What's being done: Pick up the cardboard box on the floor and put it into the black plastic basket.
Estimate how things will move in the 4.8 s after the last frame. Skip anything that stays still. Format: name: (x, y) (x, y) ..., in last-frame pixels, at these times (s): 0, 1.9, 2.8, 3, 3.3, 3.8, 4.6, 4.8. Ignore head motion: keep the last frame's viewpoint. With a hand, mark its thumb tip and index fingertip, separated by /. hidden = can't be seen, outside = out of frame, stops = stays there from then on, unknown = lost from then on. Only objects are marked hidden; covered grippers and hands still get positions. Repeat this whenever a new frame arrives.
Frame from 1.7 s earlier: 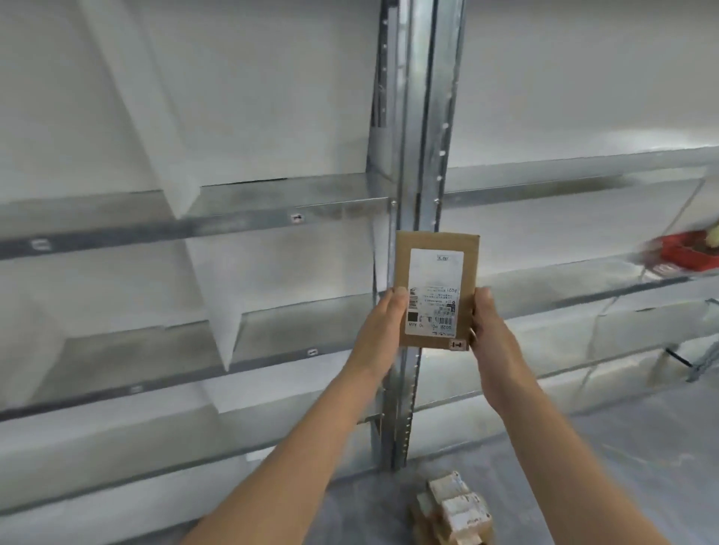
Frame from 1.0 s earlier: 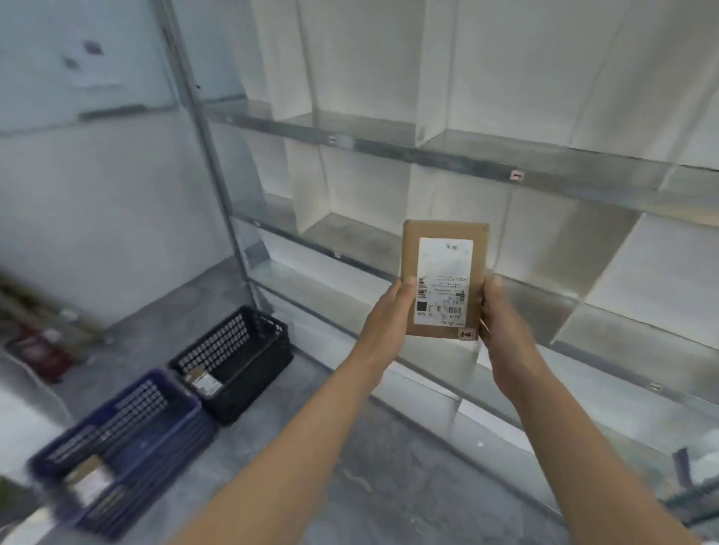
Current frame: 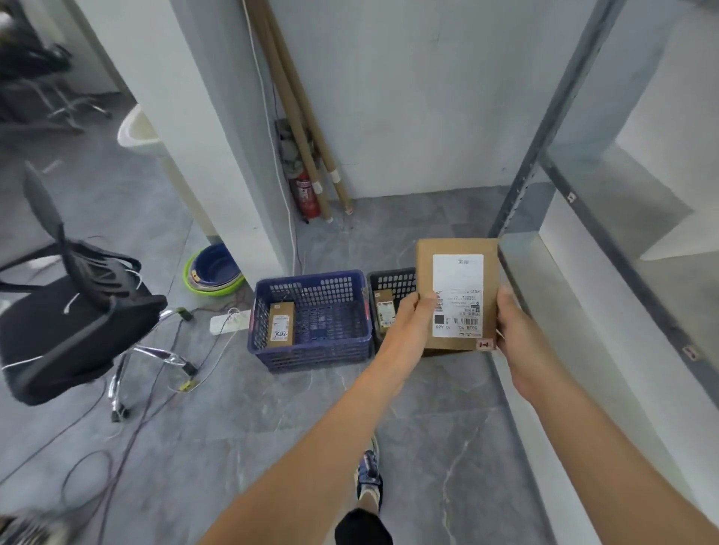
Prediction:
flat cardboard box with white label: (456, 294) (409, 313) (405, 315) (404, 318) (404, 318) (404, 318) (404, 318) hidden
left hand: (430, 294)/(434, 294) (400, 290)/(397, 306) (406, 298)/(402, 305) (404, 287)/(401, 295) (406, 244)/(403, 256) (441, 134)/(439, 155) (617, 100)/(630, 129) outside
right hand: (502, 285)/(471, 290) (418, 292)/(413, 303) (416, 292)/(408, 302) (419, 281)/(413, 290) (433, 244)/(425, 252) (475, 147)/(468, 156) (686, 116)/(682, 135) outside

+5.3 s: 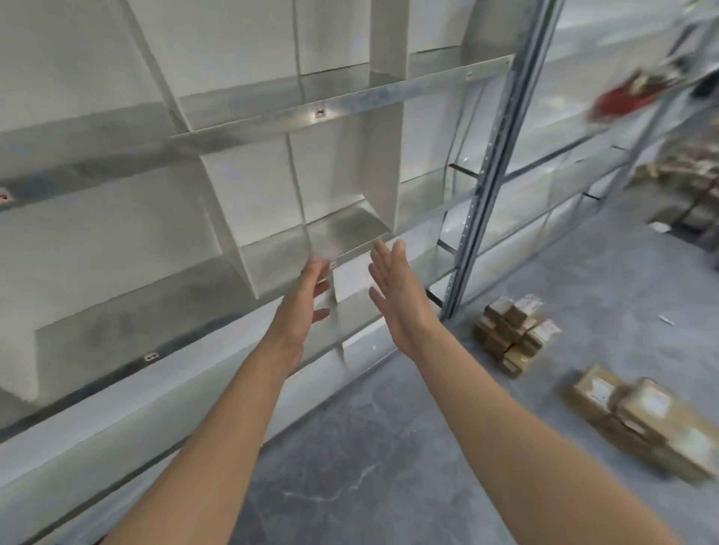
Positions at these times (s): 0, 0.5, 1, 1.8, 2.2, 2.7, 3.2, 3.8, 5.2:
small cardboard box with red-edged barcode label: (543, 334) (543, 334) (543, 334) (543, 334) (543, 334) (543, 334) (548, 336) (552, 339) (572, 163)
left hand: (314, 254)/(332, 259) (490, 234)/(497, 248) (552, 232)/(553, 250) (596, 261)/(585, 277) (579, 278)/(575, 290) (565, 311)/(554, 321) (559, 318)/(548, 327) (560, 316)/(549, 329) (599, 140)/(571, 152)
right hand: (395, 242)/(375, 242) (550, 243)/(526, 247) (619, 258)/(601, 264) (639, 270)/(621, 284) (613, 286)/(600, 300) (578, 320)/(568, 334) (569, 327)/(556, 336) (573, 328)/(556, 327) (604, 141)/(581, 148)

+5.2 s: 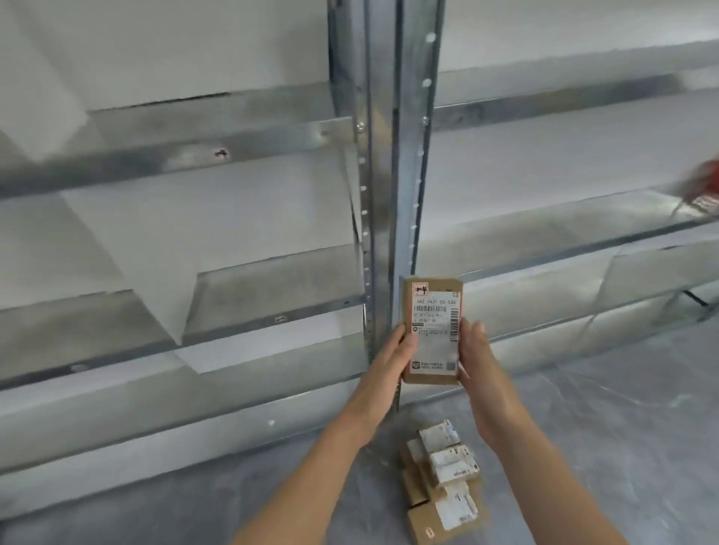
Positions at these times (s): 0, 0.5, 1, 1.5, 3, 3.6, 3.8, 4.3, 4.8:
small cardboard box with red-edged barcode label: (433, 330) (110, 436) outside outside outside outside outside outside outside
left hand: (424, 331)/(420, 317) (21, 486)/(68, 432) outside outside outside outside outside outside outside
right hand: (476, 321)/(436, 316) (123, 411)/(98, 422) outside outside outside outside outside outside outside

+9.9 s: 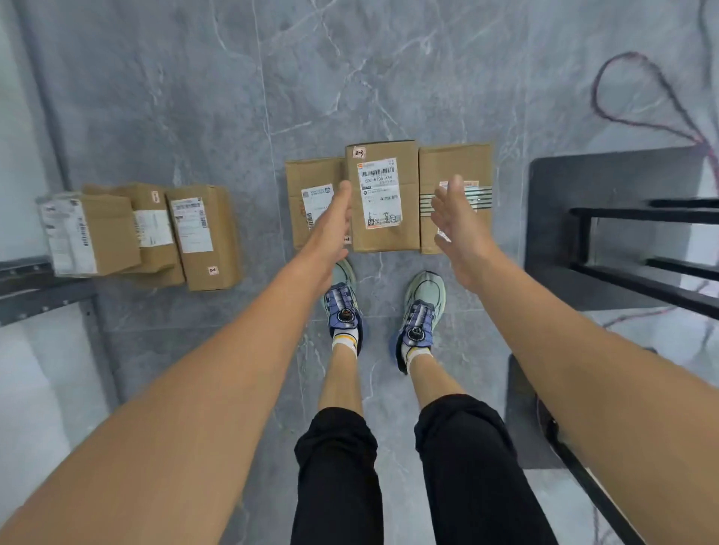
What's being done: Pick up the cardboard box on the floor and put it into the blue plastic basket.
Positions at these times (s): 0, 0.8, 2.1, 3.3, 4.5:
larger cardboard box with orange-logo label: (382, 196) (371, 197) hidden hidden outside
left hand: (350, 185)/(356, 198) (339, 169)/(343, 182) unknown
right hand: (454, 173)/(439, 192) (417, 166)/(397, 180) unknown

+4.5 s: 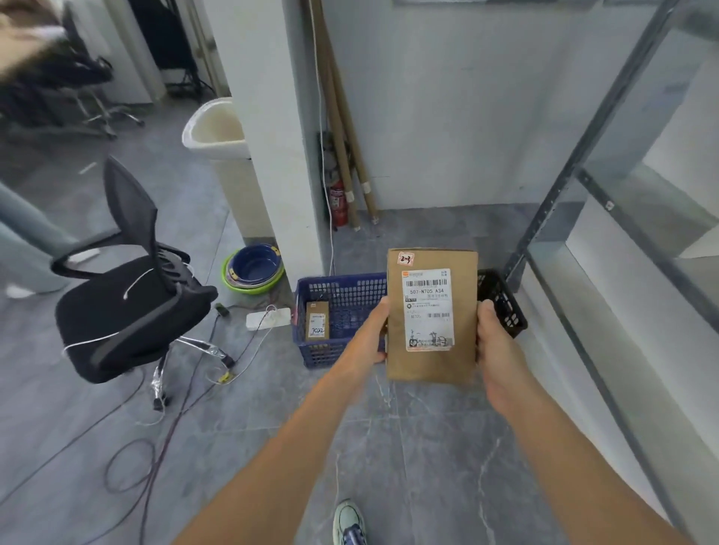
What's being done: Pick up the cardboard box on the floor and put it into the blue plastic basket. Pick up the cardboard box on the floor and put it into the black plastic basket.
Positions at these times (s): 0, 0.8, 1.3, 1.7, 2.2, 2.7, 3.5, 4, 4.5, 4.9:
larger cardboard box with orange-logo label: (431, 316) (366, 257) (351, 293) (346, 315) (342, 315) (342, 318) (343, 320) stops
left hand: (389, 298)/(403, 303) (344, 239)/(352, 247) (335, 276)/(336, 290) (336, 300)/(338, 311) (337, 306)/(331, 311) (338, 311)/(333, 317) (340, 311)/(338, 313) (344, 281)/(341, 292) (384, 187)/(385, 198) (450, 122)/(456, 134)
right hand: (482, 302)/(456, 307) (392, 245)/(381, 250) (369, 282)/(363, 287) (358, 304)/(354, 314) (350, 302)/(348, 312) (349, 301)/(352, 315) (350, 305)/(356, 316) (363, 272)/(364, 282) (423, 192)/(418, 197) (505, 122)/(503, 134)

